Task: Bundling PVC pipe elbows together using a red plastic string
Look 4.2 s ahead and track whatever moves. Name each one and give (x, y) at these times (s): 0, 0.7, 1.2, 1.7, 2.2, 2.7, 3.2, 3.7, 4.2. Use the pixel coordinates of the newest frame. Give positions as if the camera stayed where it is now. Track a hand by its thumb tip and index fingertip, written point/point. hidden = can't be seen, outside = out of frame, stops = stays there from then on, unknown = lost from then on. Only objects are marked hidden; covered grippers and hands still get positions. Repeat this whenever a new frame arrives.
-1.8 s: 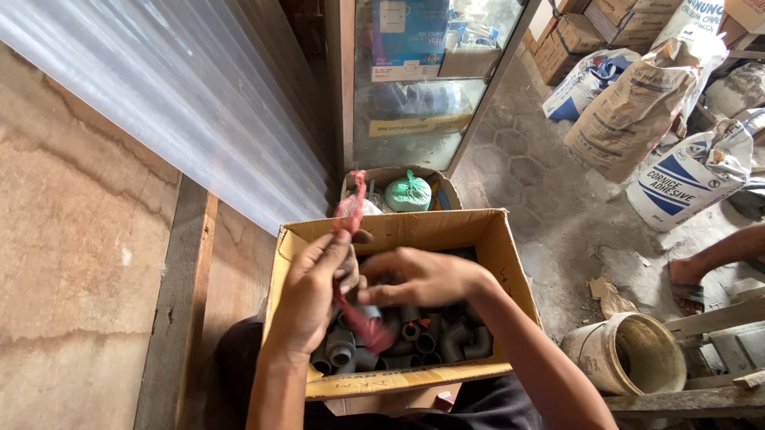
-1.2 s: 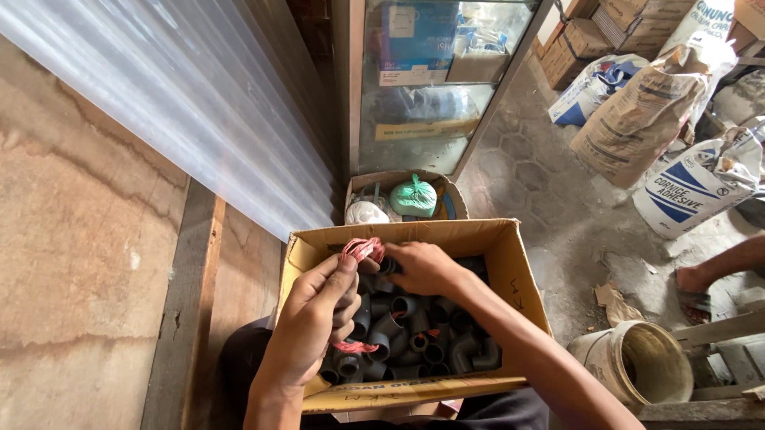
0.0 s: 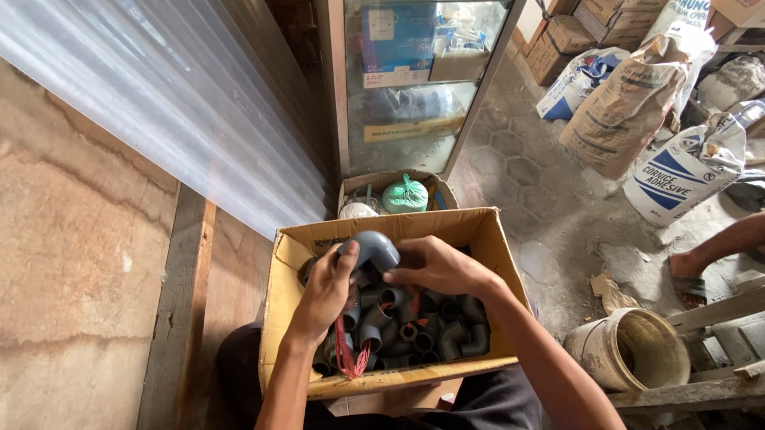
red plastic string: (345, 346) (399, 217) (405, 208) (347, 238) (342, 242) (380, 247) (388, 255) (390, 263) (353, 340)
gray PVC elbow: (372, 248) (371, 278) (391, 291) (377, 348) (363, 344) (367, 345) stops
gray PVC elbow: hidden hidden hidden hidden (354, 281) (392, 247) (392, 259) (403, 252) (392, 258)
left hand: (355, 246)/(372, 263) (379, 302)/(370, 274) (393, 324)/(383, 277) (344, 253)/(349, 270) (338, 258)/(341, 277) (368, 267)/(382, 287) (374, 269)/(386, 291) (379, 274)/(374, 301) (376, 259)/(366, 290)
right hand: (383, 282)/(397, 282) (397, 239)/(394, 280) (392, 231)/(391, 260) (366, 258)/(378, 271) (343, 296)/(359, 282) (375, 262)/(386, 245) (375, 274)/(399, 267) (395, 274)/(386, 234) (392, 280)/(377, 222)

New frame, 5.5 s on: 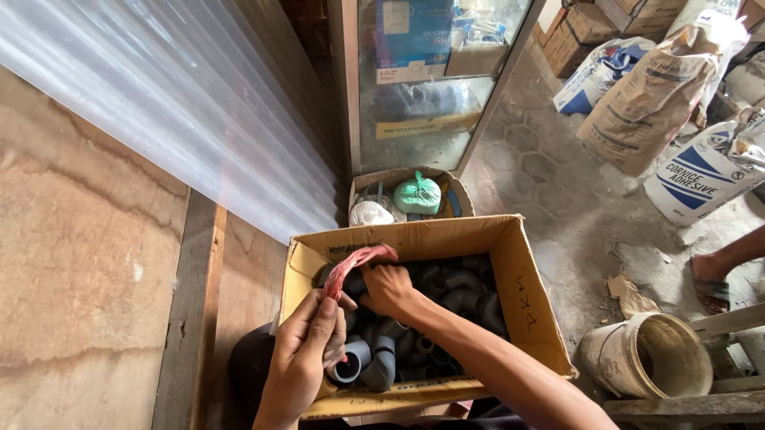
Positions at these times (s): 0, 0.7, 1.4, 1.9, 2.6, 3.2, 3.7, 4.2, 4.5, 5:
red plastic string: (344, 268) (384, 269) (396, 294) (407, 318) (329, 303) (339, 288) (371, 275) (383, 274) (401, 276) (391, 274)
gray PVC elbow: (380, 367) (392, 360) (393, 367) (391, 368) (389, 370) (389, 366) (400, 365) (405, 364) stops
gray PVC elbow: (349, 360) (366, 360) hidden hidden (352, 372) (347, 369) (365, 361) (374, 359) stops
gray PVC elbow: hidden (400, 272) (407, 274) (367, 326) (371, 350) (370, 347) (385, 346) stops
gray PVC elbow: hidden hidden hidden hidden (345, 280) (384, 276) (408, 268) (413, 284) (431, 254) (421, 247)
left hand: (332, 304)/(356, 312) (376, 295)/(394, 310) (407, 274)/(400, 284) (375, 347)/(377, 308) (340, 338)/(359, 347) (338, 326)/(360, 337) (358, 319)/(381, 333) (371, 316)/(389, 333) (383, 313)/(396, 339) (387, 285)/(381, 318)
right hand: (360, 300)/(367, 267) (392, 285)/(398, 285) (414, 298)/(401, 252) (419, 331)/(411, 330) (359, 285)/(350, 268) (395, 293)/(397, 281) (416, 294)/(417, 275) (422, 308)/(420, 287) (440, 278)/(440, 242) (443, 264)/(438, 234)

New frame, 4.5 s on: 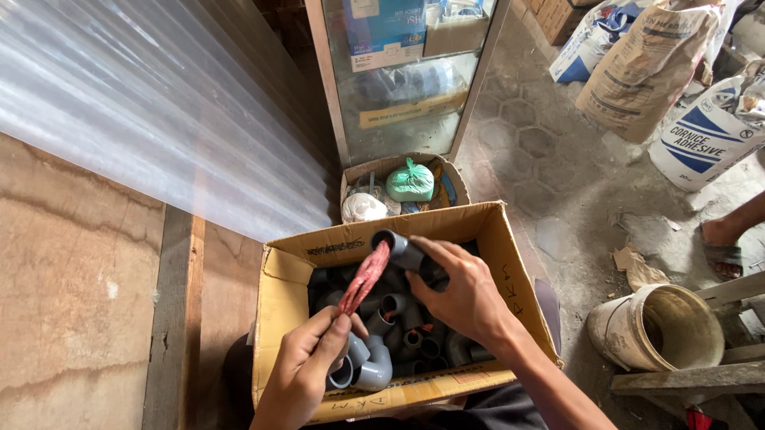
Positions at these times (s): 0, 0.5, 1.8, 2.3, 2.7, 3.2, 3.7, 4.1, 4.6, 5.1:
red plastic string: (365, 278) (357, 276) (303, 296) (266, 265) (330, 273) (345, 281) (343, 277) (349, 286) (359, 298) (372, 313)
gray PVC elbow: (374, 367) (378, 367) (352, 373) (350, 375) (358, 371) (362, 371) (363, 370) (368, 368) (364, 370) (360, 376)
gray PVC elbow: (356, 350) (357, 349) (336, 339) (329, 344) (342, 339) (346, 336) (346, 333) (354, 333) (350, 333) hidden
gray PVC elbow: (400, 251) (385, 246) (307, 370) (294, 389) (314, 385) (318, 376) (321, 372) (336, 361) (327, 353) hidden
gray PVC elbow: hidden hidden hidden (361, 281) (377, 231) (373, 259) (371, 253) (355, 274) (329, 267) (346, 314)
left hand: (346, 319)/(363, 344) (353, 288)/(348, 323) (291, 321)/(318, 318) (280, 312)/(311, 334) (333, 303)/(340, 342) (335, 283)/(366, 300) (330, 282)/(332, 319) (332, 267)/(349, 302) (298, 269)/(323, 297) (320, 339)/(348, 306)
right hand: (412, 276)/(409, 238) (410, 262)/(401, 232) (321, 243)/(345, 258) (349, 291)/(356, 279) (369, 194)/(382, 217) (356, 215)/(354, 243) (361, 210)/(376, 238) (340, 234)/(371, 257) (348, 293)/(360, 296) (373, 323)/(388, 321)

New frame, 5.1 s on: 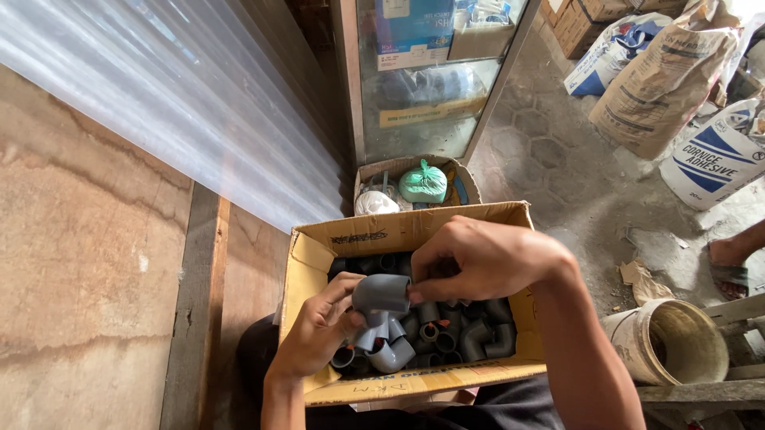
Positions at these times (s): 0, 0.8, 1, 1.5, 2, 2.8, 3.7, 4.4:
red plastic string: (410, 293) (343, 232) (319, 247) (308, 248) (398, 268) hidden (411, 260) (410, 253)
gray PVC elbow: (380, 295) (373, 332) (358, 345) (346, 349) (370, 352) (380, 336) (370, 340) hidden
gray PVC elbow: hidden hidden hidden (353, 280) (425, 238) (400, 269) (389, 269) (387, 266)
left hand: (358, 315)/(380, 289) (366, 273)/(397, 295) (343, 278)/(372, 300) (330, 282)/(350, 316) (393, 285)/(384, 330) (372, 247)/(390, 248) (365, 249)/(387, 296) (381, 278)/(396, 264)
right hand: (412, 302)/(424, 302) (354, 208)/(360, 232) (352, 289)/(347, 283) (364, 301)/(344, 268) (432, 223)/(441, 244) (394, 247)/(409, 275) (417, 263)/(416, 246) (415, 249)/(423, 249)

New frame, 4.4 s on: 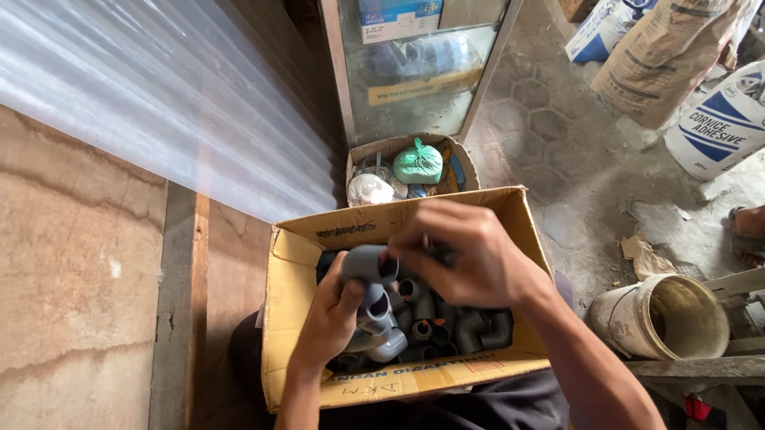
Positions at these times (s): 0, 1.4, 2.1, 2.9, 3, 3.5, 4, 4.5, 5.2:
red plastic string: (385, 259) (389, 267) (424, 226) (422, 236) (390, 222) (389, 324) (456, 286) (425, 263) (441, 274)
gray PVC elbow: hidden hidden hidden hidden hidden hidden (468, 339) (453, 325) (410, 300)
gray PVC elbow: hidden hidden hidden (388, 337) (374, 309) (347, 311) hidden hidden hidden
gray PVC elbow: (367, 266) (398, 334) (416, 278) (373, 255) (351, 248) (321, 251) (345, 267) (352, 269) (352, 269)
left hand: (358, 282)/(379, 263) (396, 262)/(375, 259) (416, 298)/(393, 242) (389, 282)/(395, 275) (361, 269)/(374, 274) (323, 246)/(339, 265) (347, 268)/(323, 278) (406, 314)/(425, 280) (420, 310)/(389, 276)
right hand: (391, 254)/(400, 253) (403, 293)/(401, 313) (434, 251)/(430, 254) (384, 296)/(376, 272) (372, 354)/(362, 296) (413, 336)/(416, 352) (503, 275)/(506, 290) (475, 250)/(487, 260) (400, 300)/(396, 273)

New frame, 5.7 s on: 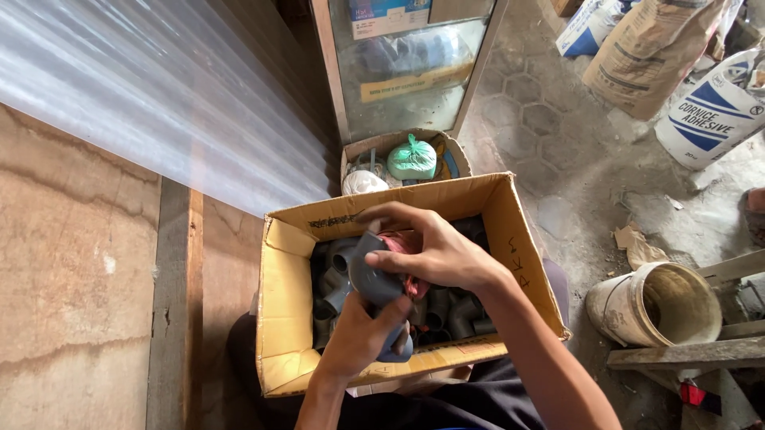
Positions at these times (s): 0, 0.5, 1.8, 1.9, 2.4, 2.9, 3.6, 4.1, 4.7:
red plastic string: (404, 253) (347, 224) (429, 239) (422, 237) (408, 243) (408, 252) (403, 162) (371, 229) (320, 237)
gray PVC elbow: hidden hidden hidden hidden (392, 291) (357, 310) (368, 303) (321, 273) (282, 296)
gray PVC elbow: (396, 344) (346, 313) (287, 286) (282, 284) (282, 284) (282, 284) (282, 284) (282, 284) hidden
gray PVC elbow: (373, 272) (308, 240) stops
left hand: (410, 299)/(405, 310) (332, 253)/(360, 266) (375, 277)/(337, 246) (434, 319)/(405, 264) (411, 312)/(407, 279) (388, 311)/(381, 273) (397, 314)/(387, 313) (333, 287)/(354, 297) (282, 297)/(316, 285)
right hand: (369, 261)/(357, 225) (369, 357)/(362, 290) (476, 229)/(480, 259) (465, 222)/(468, 253) (441, 201)/(418, 238) (357, 290)/(339, 284) (368, 180)/(366, 196) (373, 368)/(378, 330) (357, 348)/(356, 318)

